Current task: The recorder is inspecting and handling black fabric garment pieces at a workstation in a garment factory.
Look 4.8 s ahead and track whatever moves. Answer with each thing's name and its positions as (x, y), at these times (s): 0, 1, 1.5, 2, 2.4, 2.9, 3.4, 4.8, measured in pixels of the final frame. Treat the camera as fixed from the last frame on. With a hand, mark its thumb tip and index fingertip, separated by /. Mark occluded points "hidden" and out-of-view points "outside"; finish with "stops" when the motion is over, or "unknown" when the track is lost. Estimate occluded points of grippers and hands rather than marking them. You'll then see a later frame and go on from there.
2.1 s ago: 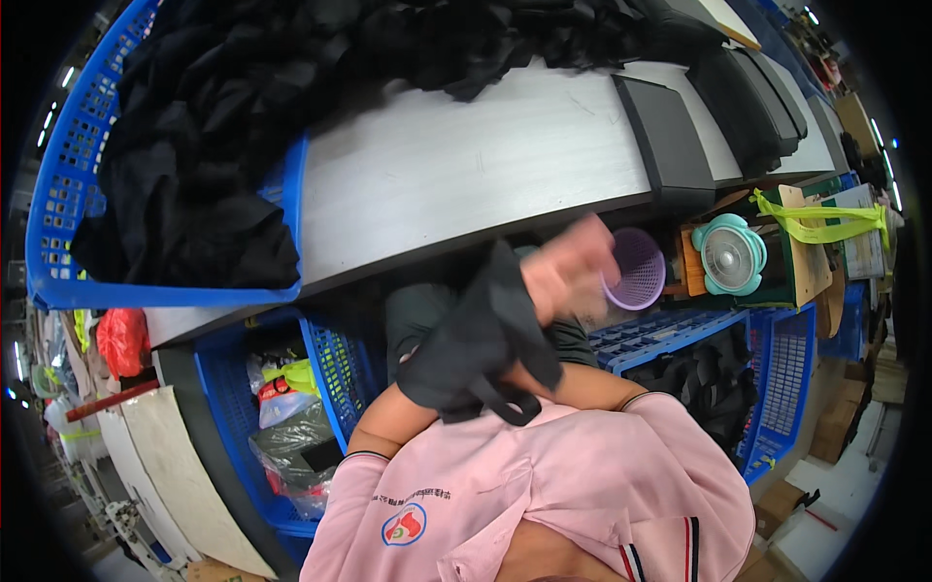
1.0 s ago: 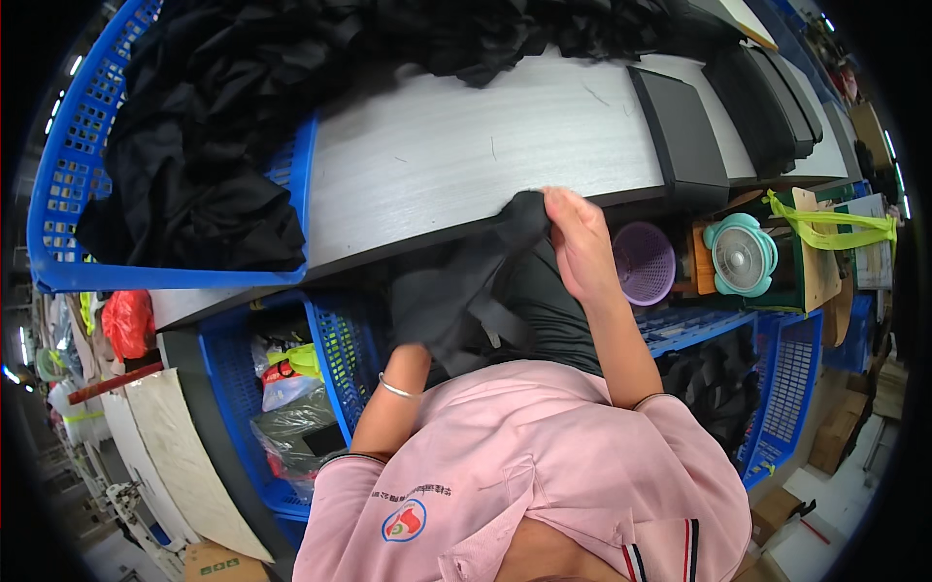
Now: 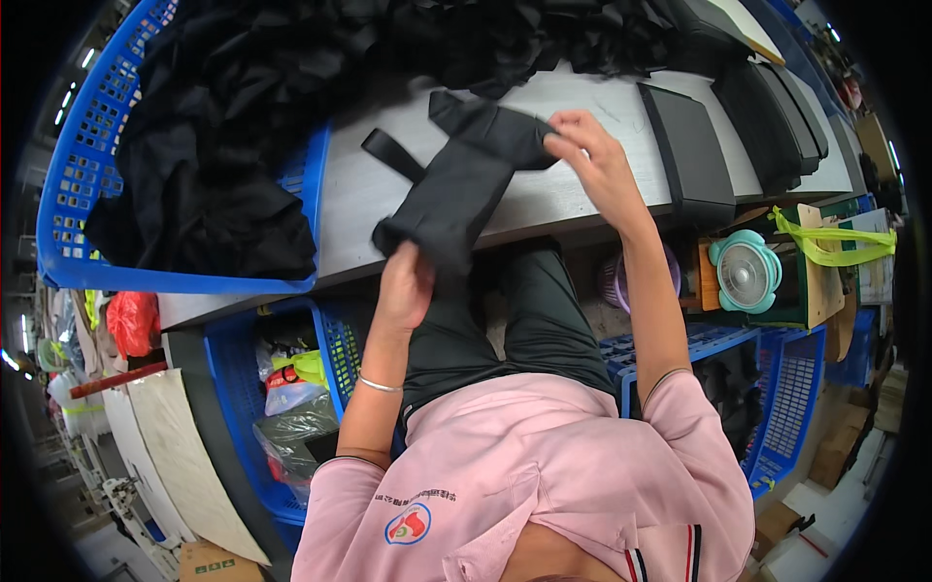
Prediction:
black fabric pouch with loop strap: (459, 186) (480, 150) (484, 160) (485, 159) (486, 158) (496, 159) (508, 169) (508, 169)
dark gray tapered insert panel: (689, 144) (689, 144) (689, 144) (689, 144) (689, 144) (689, 144) (690, 144) (500, 282)
left hand: (412, 237)/(429, 218) (502, 215)/(492, 199) (478, 208)/(467, 190) (471, 207)/(462, 191) (481, 219)/(440, 180) (481, 192)/(496, 160) (507, 180)/(489, 145) (513, 305)/(535, 275)
right hand: (547, 150)/(544, 147) (501, 204)/(506, 188) (532, 187)/(512, 186) (487, 249)/(492, 235) (529, 202)/(549, 173) (545, 216)/(552, 190) (682, 159)/(690, 161) (537, 337)/(544, 300)

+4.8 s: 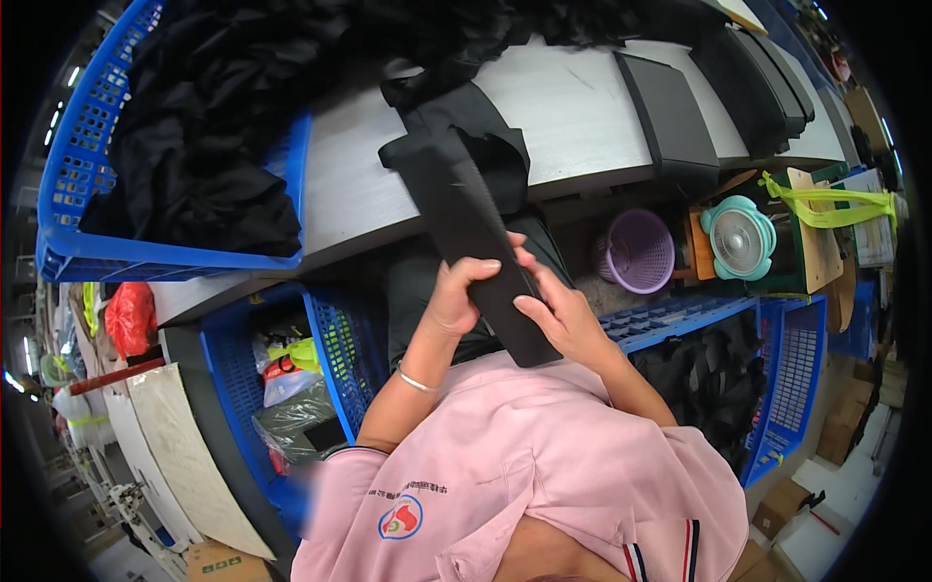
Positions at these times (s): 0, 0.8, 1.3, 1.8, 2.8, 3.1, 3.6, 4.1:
black fabric pouch with loop strap: (478, 134) (474, 127) (541, 153) (536, 153) (525, 147) (501, 137) (481, 143) (488, 151)
dark gray tapered insert panel: (478, 244) (512, 226) hidden hidden hidden hidden hidden hidden
left hand: (492, 266)/(514, 237) (482, 207)/(498, 186) (500, 265)/(483, 194) (512, 248)/(518, 192) (460, 236)/(461, 208) (457, 232)/(473, 235) (491, 246)/(505, 251) (455, 239)/(429, 221)
right hand: (520, 300)/(526, 262) (529, 269)/(527, 225) (569, 181)/(556, 167) (569, 185)/(547, 171) (507, 210)/(512, 181) (484, 236)/(479, 209) (467, 233)/(468, 216) (462, 232)/(469, 221)

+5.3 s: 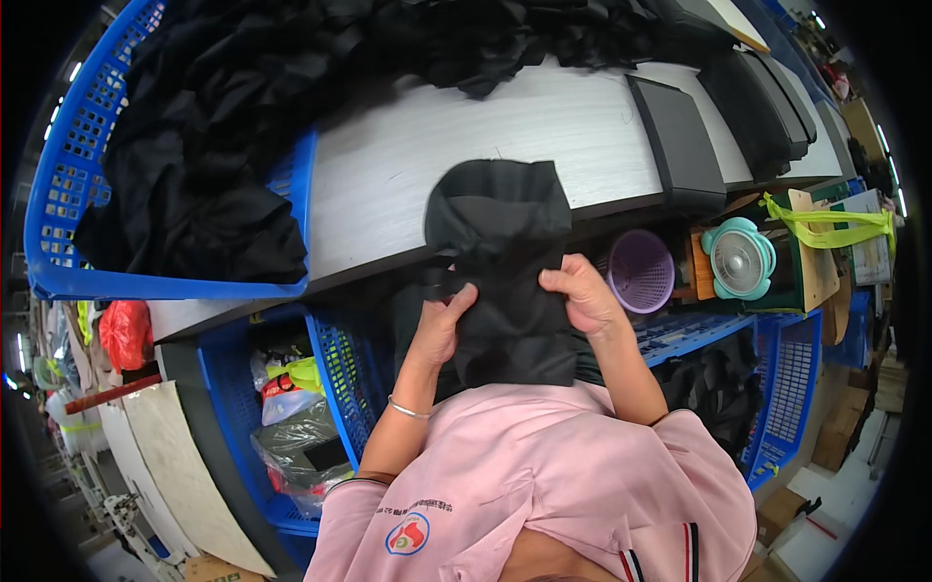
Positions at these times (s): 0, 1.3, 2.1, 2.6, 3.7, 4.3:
black fabric pouch with loop strap: (505, 269) (495, 266) (545, 280) (675, 437) hidden hidden
left hand: (471, 288)/(471, 270) (483, 269)/(488, 262) (504, 263)/(505, 248) (596, 354)/(592, 311) (501, 302)/(504, 282) (474, 173)/(472, 161)
right hand: (538, 272)/(524, 267) (526, 271)/(533, 287) (595, 369)/(567, 337) (657, 468)/(659, 457) (497, 81)/(497, 60) (521, 244)/(513, 214)

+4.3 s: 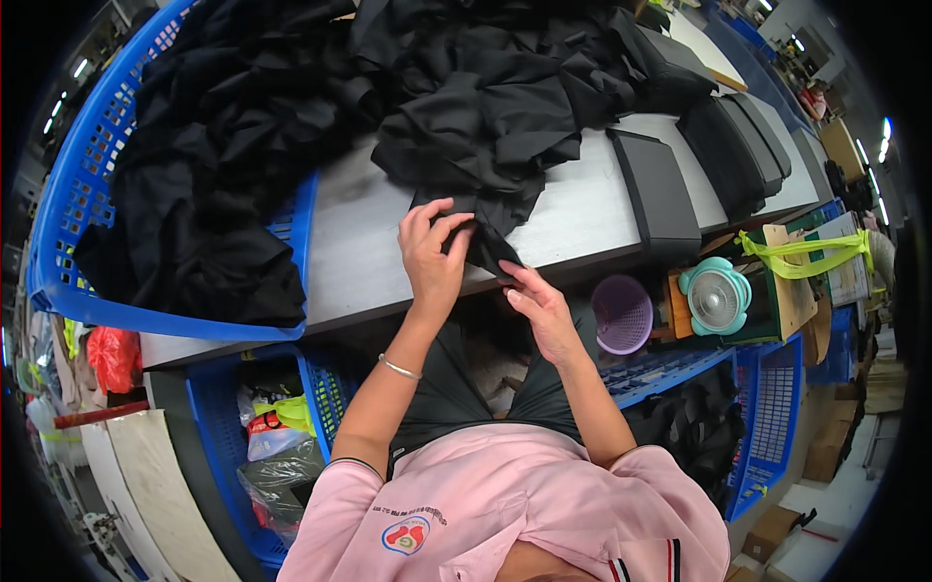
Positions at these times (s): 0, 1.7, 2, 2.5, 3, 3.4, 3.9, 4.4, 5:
black fabric pouch with loop strap: (478, 230) (591, 297) (592, 274) (590, 271) (590, 263) (593, 261) (591, 270) (538, 274) (524, 319)
heap of black fabric pieces: (473, 128) (473, 128) (464, 150) (453, 135) (437, 151) stops
left hand: (467, 230)/(466, 219) (576, 349)/(571, 341) (527, 229)/(551, 183) (468, 216)/(465, 190) (571, 314)/(570, 310) (559, 313)/(558, 306) (561, 313)/(563, 309) (512, 230)/(517, 242) (498, 264)/(501, 272)
right hand: (509, 297)/(502, 268) (575, 231)/(566, 231) (571, 226)/(573, 219) (564, 221)/(561, 218) (558, 208)/(570, 212) (564, 210)/(572, 214) (570, 214)/(573, 222) (503, 278)/(504, 276) (540, 321)/(571, 282)

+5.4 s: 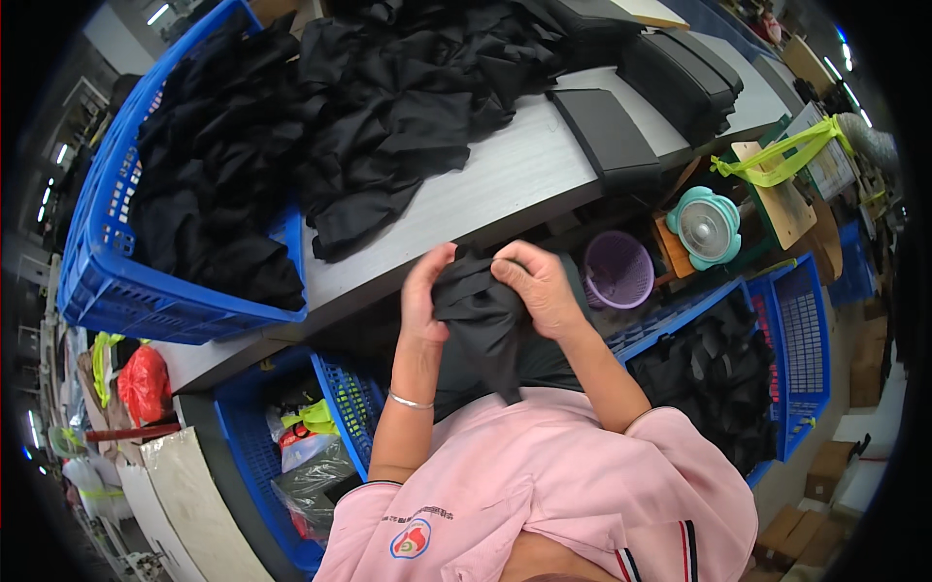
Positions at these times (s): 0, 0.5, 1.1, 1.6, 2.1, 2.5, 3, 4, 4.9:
black fabric pouch with loop strap: (481, 313) (511, 378) (441, 354) (450, 320) (439, 308) (476, 211) (500, 163) (485, 170) (511, 166)
left hand: (433, 249)/(450, 247) (465, 339)/(481, 339) (476, 310)/(457, 260) (479, 316)/(480, 290) (466, 311)/(458, 286) (471, 259)/(465, 236) (471, 193)/(461, 176) (428, 190)/(425, 176) (478, 200)/(486, 167)
right hand: (493, 267)/(490, 269) (446, 336)/(453, 349) (483, 318)/(492, 316) (523, 214)/(511, 215) (495, 295)/(489, 285) (549, 139)/(543, 144) (527, 202)/(526, 189) (544, 174)/(547, 173) (579, 165)/(591, 159)

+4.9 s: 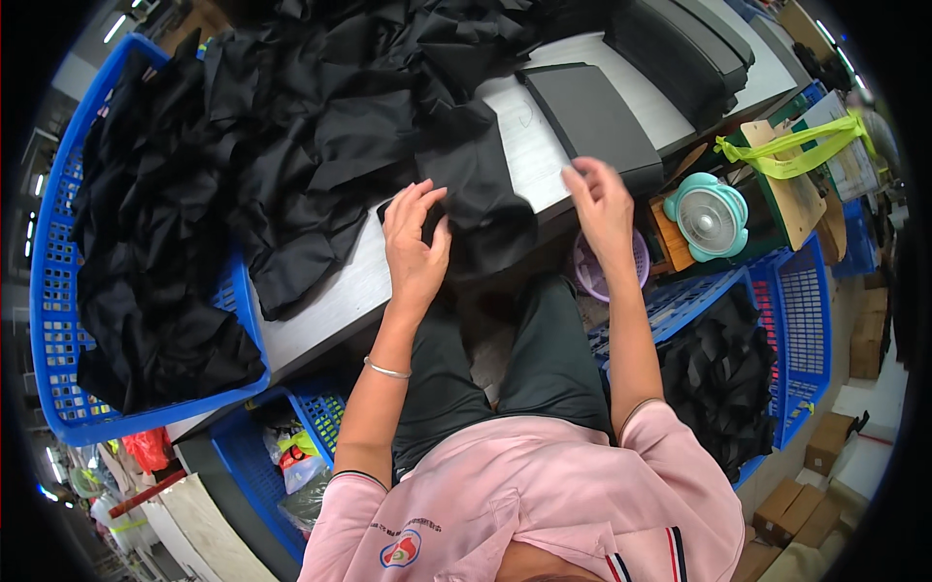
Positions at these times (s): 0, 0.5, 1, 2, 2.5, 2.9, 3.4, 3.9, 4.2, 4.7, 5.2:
black fabric pouch with loop strap: (473, 189) (468, 193) (468, 193) (472, 177) (468, 220) (499, 223) (523, 246) (524, 244) (515, 246) (515, 224) (494, 197)
dark gray tapered insert panel: (591, 119) (612, 88) (427, 324) (530, 296) (520, 299) hidden hidden hidden hidden hidden hidden
left hand: (436, 233)/(442, 192) (475, 302)/(457, 257) (396, 401)/(467, 271) (442, 254)/(456, 216) (487, 300)/(515, 268) (520, 371)/(538, 333) (495, 340)/(469, 291) (490, 353)/(492, 316) (486, 358)/(487, 315) (438, 332)/(437, 295) (462, 299)/(469, 301)
right hand: (563, 177)/(579, 164) (614, 142)/(617, 147) (501, 400)/(502, 397) (559, 336)/(565, 303) (545, 341)/(531, 295) (519, 301)/(514, 279) (550, 253)/(533, 238) (553, 263)/(531, 248) (546, 264)/(524, 250) (510, 266)/(510, 247) (474, 281)/(468, 262)

